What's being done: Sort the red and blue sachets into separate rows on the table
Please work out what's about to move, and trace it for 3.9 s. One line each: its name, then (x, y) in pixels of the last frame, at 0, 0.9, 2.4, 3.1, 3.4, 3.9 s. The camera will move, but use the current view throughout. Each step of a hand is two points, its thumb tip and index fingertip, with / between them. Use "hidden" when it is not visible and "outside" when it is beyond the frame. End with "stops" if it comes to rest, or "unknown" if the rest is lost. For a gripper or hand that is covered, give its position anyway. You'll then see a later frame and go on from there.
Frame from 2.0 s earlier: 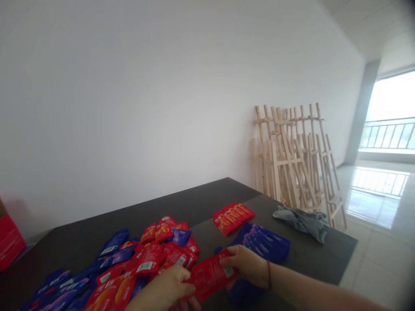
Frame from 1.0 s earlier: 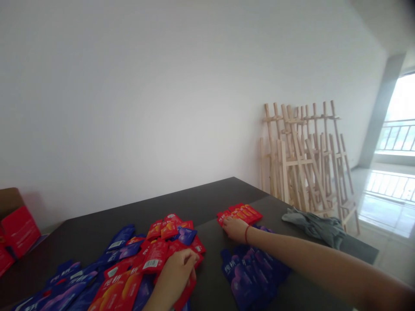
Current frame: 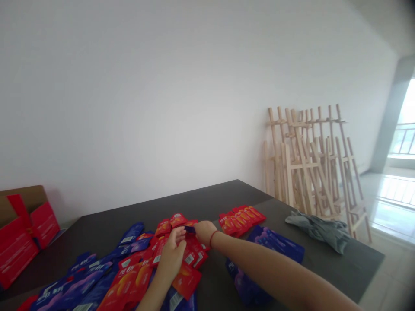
blue sachet: (190, 231) (208, 257) (232, 281) (243, 273) (246, 275) (244, 277)
left hand: (185, 239)/(185, 230) (198, 236)/(197, 245) (229, 303)/(232, 269) (254, 305)/(238, 268) (251, 308)/(238, 267) outside/(236, 270)

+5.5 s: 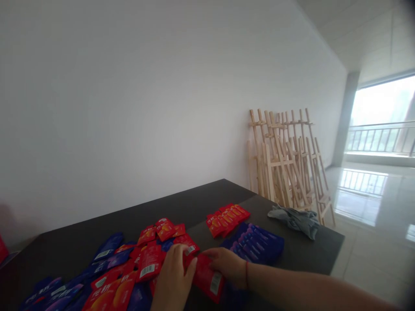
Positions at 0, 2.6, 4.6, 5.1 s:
red sachet: (207, 277) (214, 225) (210, 228) (210, 228)
red sachet: (187, 244) (187, 244) hidden (207, 230)
left hand: (196, 257)/(192, 253) (216, 241)/(215, 228) (173, 241)/(176, 239) (179, 251)/(185, 249)
right hand: (202, 272)/(191, 261) (228, 228)/(221, 219) unknown

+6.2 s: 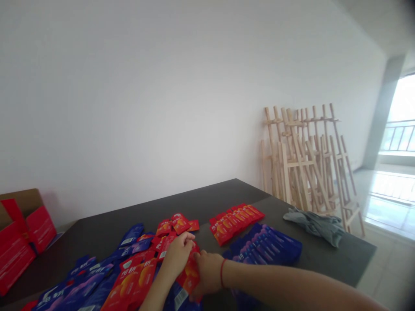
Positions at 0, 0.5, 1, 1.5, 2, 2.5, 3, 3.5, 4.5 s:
red sachet: (190, 276) (206, 252) (216, 252) (216, 230) (212, 235) (212, 234) (212, 234) (212, 234) hidden
red sachet: (194, 259) (194, 259) (194, 259) (194, 259) (197, 263) (197, 253) (204, 252) (197, 277) (208, 235)
left hand: (189, 242)/(195, 240) (193, 229)/(195, 232) (184, 228)/(189, 231) (192, 244)/(198, 243) (191, 268)/(197, 252) (189, 259)/(196, 250) (188, 244)/(187, 234) (182, 263)/(192, 258) (184, 261)/(193, 251)
right hand: (197, 305)/(192, 264) (207, 258)/(205, 251) (214, 254)/(210, 252) (210, 231)/(210, 224) (212, 235)/(211, 230) (196, 267)/(195, 257) (212, 263)/(209, 259) (204, 301)/(198, 278) (210, 252)/(204, 239)

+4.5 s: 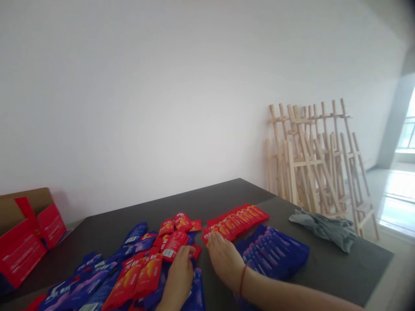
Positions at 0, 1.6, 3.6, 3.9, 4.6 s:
red sachet: hidden outside outside outside (231, 298)
left hand: (186, 261)/(195, 251) (189, 271)/(199, 261) unknown
right hand: (213, 253)/(207, 239) outside outside unknown

